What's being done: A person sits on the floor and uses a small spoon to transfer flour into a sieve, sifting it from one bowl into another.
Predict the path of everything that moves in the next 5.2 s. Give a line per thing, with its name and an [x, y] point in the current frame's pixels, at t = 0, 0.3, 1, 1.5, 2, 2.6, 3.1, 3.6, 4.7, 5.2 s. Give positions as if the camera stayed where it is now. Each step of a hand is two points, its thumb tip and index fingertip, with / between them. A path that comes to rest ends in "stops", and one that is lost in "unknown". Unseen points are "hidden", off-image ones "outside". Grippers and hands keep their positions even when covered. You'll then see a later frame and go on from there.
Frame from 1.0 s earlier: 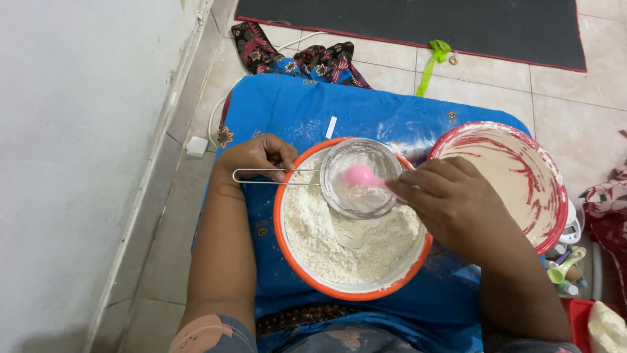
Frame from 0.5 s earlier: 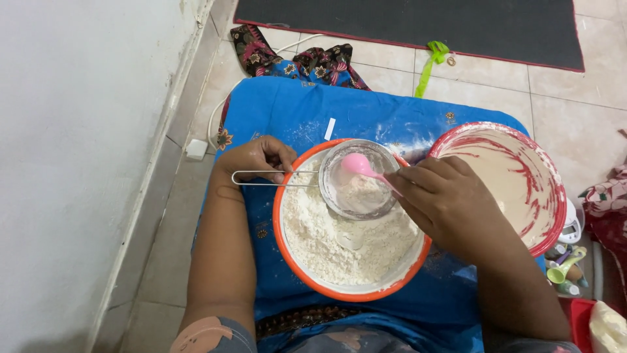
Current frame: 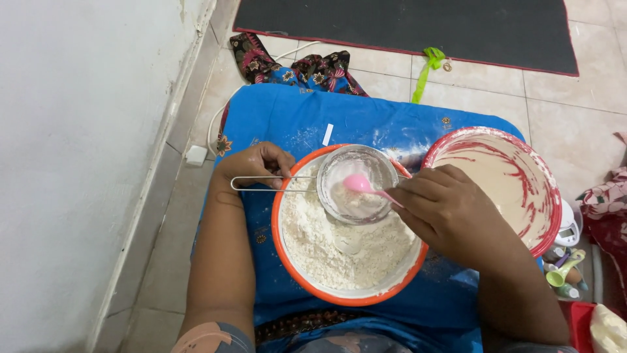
pink plastic spoon: [365, 186] [362, 188] [356, 195] [382, 183] [378, 203] [369, 198] [361, 195] [369, 194] [380, 201] [350, 187]
right hand: [398, 212]/[391, 193] [396, 212]/[385, 193] [390, 215]/[377, 196] [403, 200]/[396, 181] [396, 213]/[392, 200] [398, 214]/[389, 198] [393, 211]/[382, 196] [405, 211]/[388, 195] [404, 213]/[398, 198] [391, 211]/[375, 193]

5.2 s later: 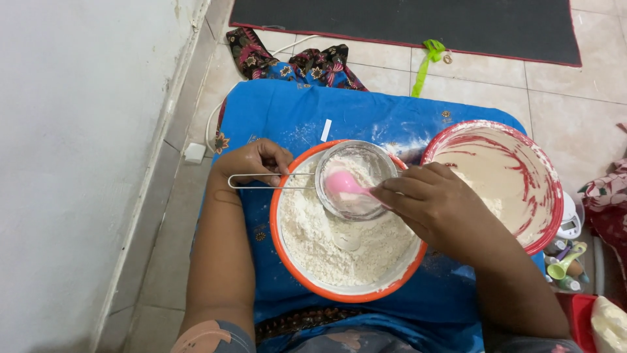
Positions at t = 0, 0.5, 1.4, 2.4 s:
pink plastic spoon: [349, 185] [371, 188] [355, 164] [356, 186]
right hand: [390, 209]/[373, 191] [403, 207]/[387, 190] [394, 196]/[382, 172] [395, 204]/[384, 188]

